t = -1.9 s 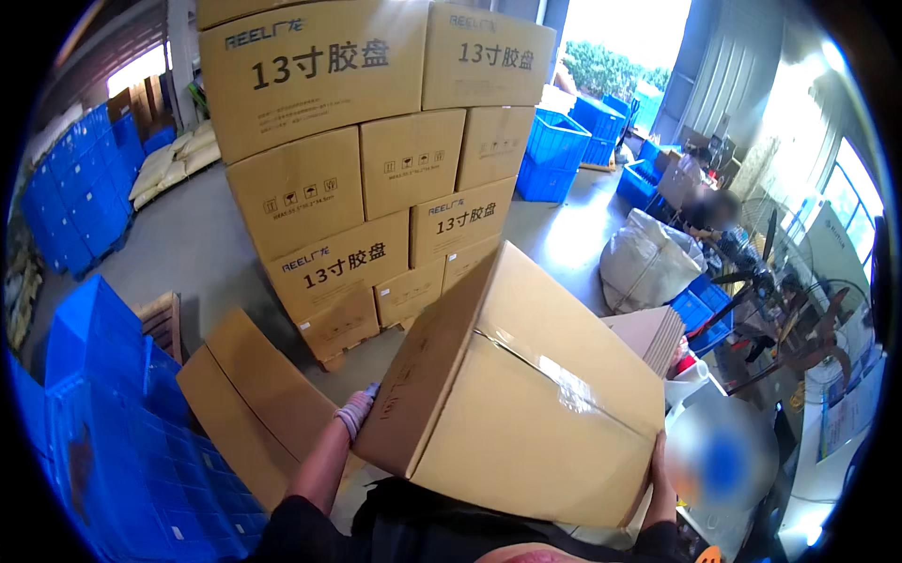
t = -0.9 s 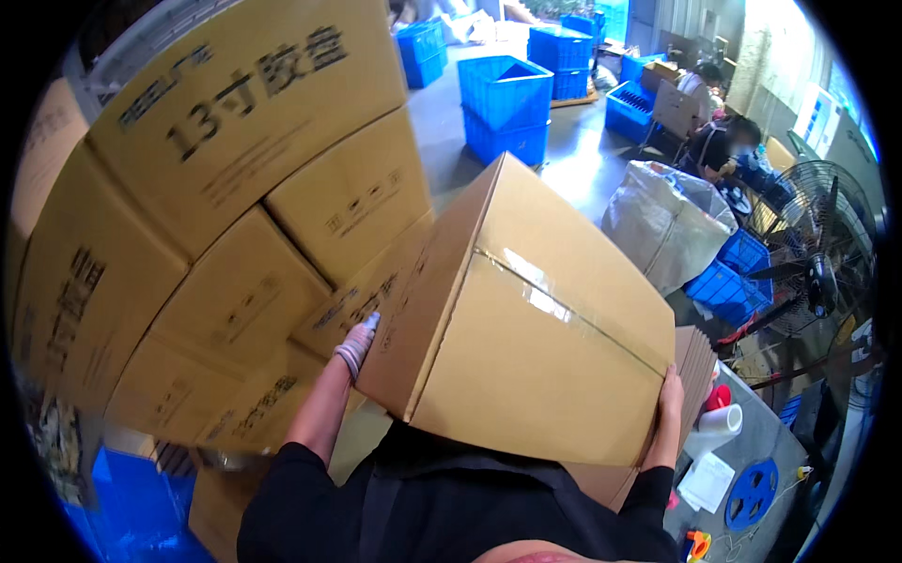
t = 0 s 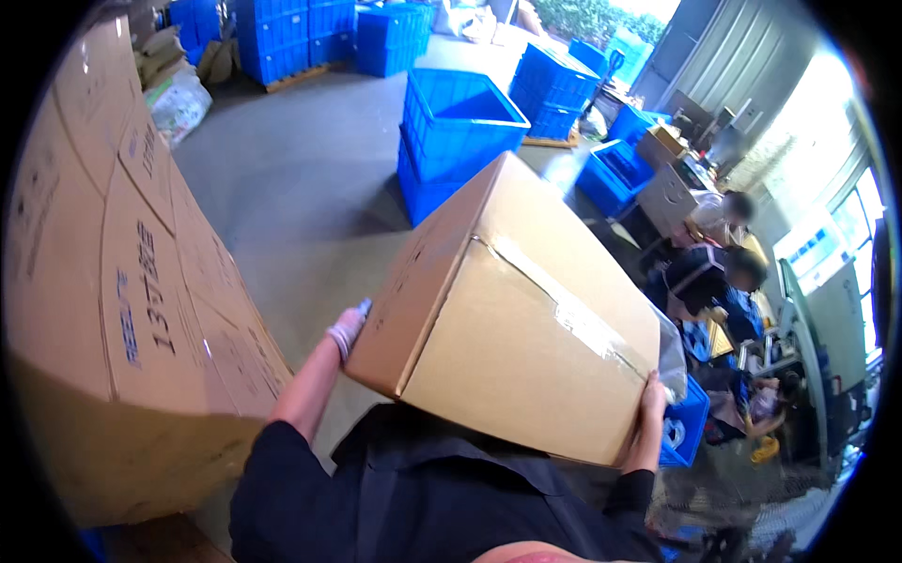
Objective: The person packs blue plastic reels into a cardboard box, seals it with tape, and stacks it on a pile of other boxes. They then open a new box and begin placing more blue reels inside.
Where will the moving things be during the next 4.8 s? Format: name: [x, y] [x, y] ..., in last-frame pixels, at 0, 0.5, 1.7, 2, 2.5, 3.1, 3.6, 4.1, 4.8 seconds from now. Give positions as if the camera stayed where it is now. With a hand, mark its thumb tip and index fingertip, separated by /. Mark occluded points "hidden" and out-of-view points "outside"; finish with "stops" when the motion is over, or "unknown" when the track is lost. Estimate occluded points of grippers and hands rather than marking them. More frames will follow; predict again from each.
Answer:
sealed cardboard box: [507, 317] [371, 206] [215, 104] [206, 101] [164, 117] [119, 159] [138, 176] [76, 89] hidden
left hand: [375, 292]/[393, 308] [259, 289]/[280, 291] [194, 170]/[202, 169] [182, 149]/[183, 156] [169, 162]/[172, 161] [158, 190]/[159, 193] [197, 152]/[202, 156] [108, 116]/[103, 129] unknown
right hand: [653, 368]/[651, 380] [480, 148]/[493, 163] [270, 52]/[279, 55] [253, 52]/[262, 57] [179, 78]/[184, 82] [110, 123]/[113, 125] [101, 180]/[101, 184] unknown

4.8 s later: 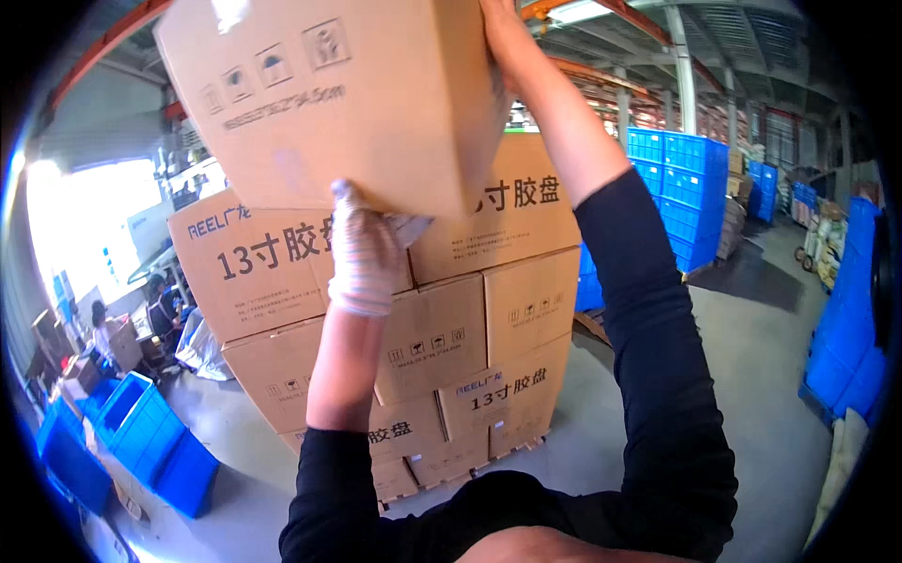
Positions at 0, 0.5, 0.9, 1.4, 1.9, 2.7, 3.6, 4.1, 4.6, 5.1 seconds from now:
sealed cardboard box: [338, 99] [478, 113] [475, 137] [490, 130] [495, 132] [495, 122] [443, 68] [490, 96] [468, 98] hidden
left hand: [344, 182]/[382, 161] [325, 136]/[315, 121] [385, 116]/[378, 109] [391, 123]/[381, 119] [427, 119]/[415, 107] [438, 121]/[427, 116] [407, 111]/[391, 105] [404, 108]/[390, 100] [378, 117]/[373, 104] [463, 121]/[440, 110]
right hand: outside [534, 113]/[562, 100] [577, 99]/[582, 88] [570, 118]/[574, 103] [565, 125]/[562, 117] [583, 126]/[565, 126] [569, 171]/[550, 173] [546, 138]/[529, 133] [530, 154]/[517, 149] [555, 194]/[551, 189]

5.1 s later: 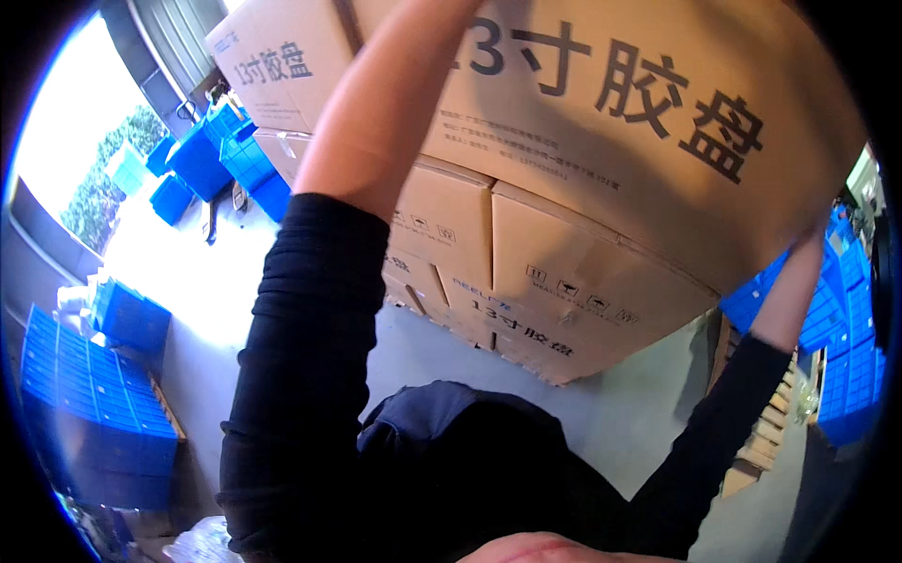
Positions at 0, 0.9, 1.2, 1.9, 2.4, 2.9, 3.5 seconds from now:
left hand: outside [315, 418]/[318, 412] [304, 359]/[309, 356] [274, 203]/[274, 191] [278, 161]/[307, 154] [273, 156]/[301, 147] [401, 253]/[410, 248]
right hand: [790, 161]/[795, 149] [521, 327]/[528, 321] [372, 233]/[371, 204] [428, 236]/[457, 243] [443, 272]/[459, 277] [427, 235]/[451, 261] [509, 276]/[512, 274]

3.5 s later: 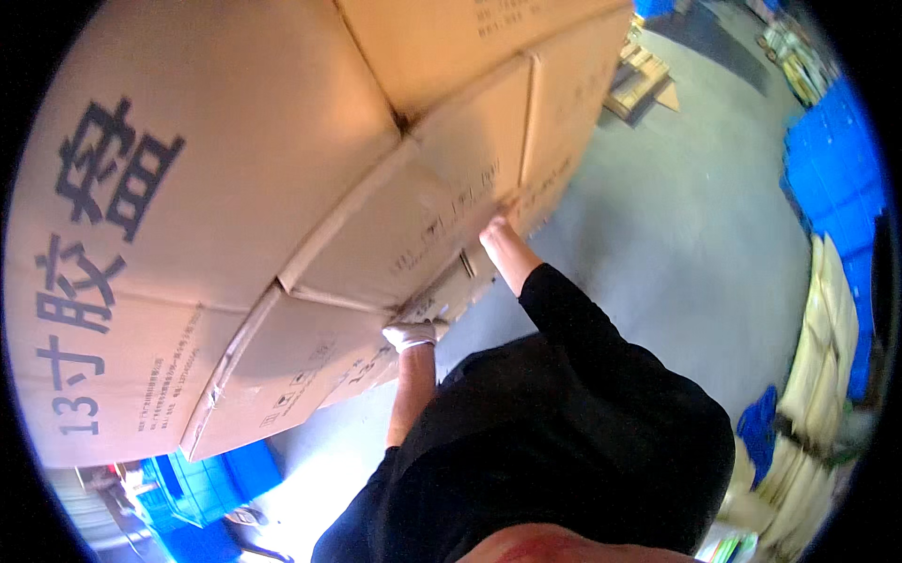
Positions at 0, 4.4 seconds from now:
left hand: [409, 315]/[403, 305] [422, 203]/[421, 159]
right hand: [510, 187]/[498, 191] [657, 354]/[660, 346]

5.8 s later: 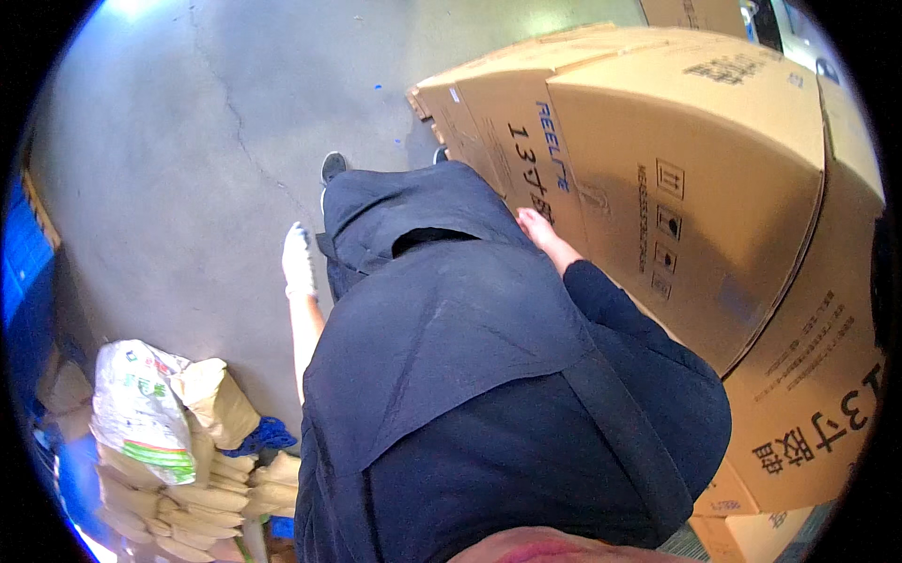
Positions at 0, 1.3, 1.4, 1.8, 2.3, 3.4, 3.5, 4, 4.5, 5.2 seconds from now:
left hand: [298, 237]/[296, 227] [293, 98]/[291, 95] [362, 60]/[365, 42] [543, 134]/[593, 75] [521, 134]/[579, 90] [423, 46]/[446, 54] [402, 26]/[417, 32] outside outside outside
right hand: [514, 211]/[509, 209] [578, 239]/[570, 228] [555, 224]/[561, 230] [588, 244]/[592, 211] [566, 229]/[560, 198] [527, 178]/[512, 153] [515, 171]/[499, 150] [485, 15]/[477, 25] [493, 18]/[485, 26] outside

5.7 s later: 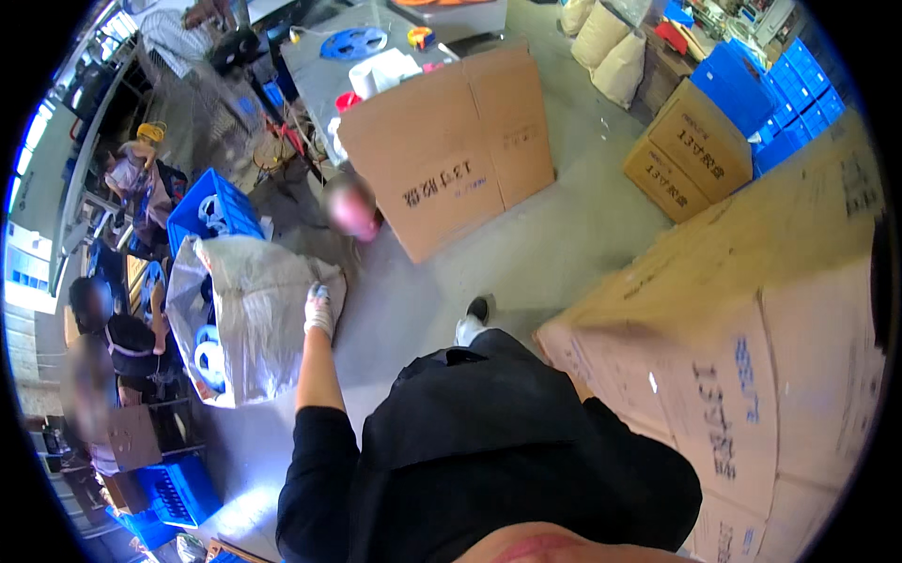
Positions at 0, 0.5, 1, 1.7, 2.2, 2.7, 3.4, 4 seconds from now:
new unsealed cardboard box: [454, 155] [454, 155] [467, 148] [565, 146] [610, 119] [567, 70] [547, 41] [522, 51]
left hand: [336, 299]/[335, 291] [427, 220]/[424, 218] [429, 140]/[413, 122] [556, 146]/[541, 146] [589, 136]/[574, 137] [574, 70]/[559, 67] [542, 42]/[534, 43] [506, 45]/[496, 50]
right hand: [550, 371]/[550, 371] [550, 258]/[551, 259] [581, 229]/[583, 236] [639, 216]/[638, 223] [628, 89]/[636, 105] [613, 54]/[607, 48] [590, 26]/[580, 22] [570, 44]/[561, 36]

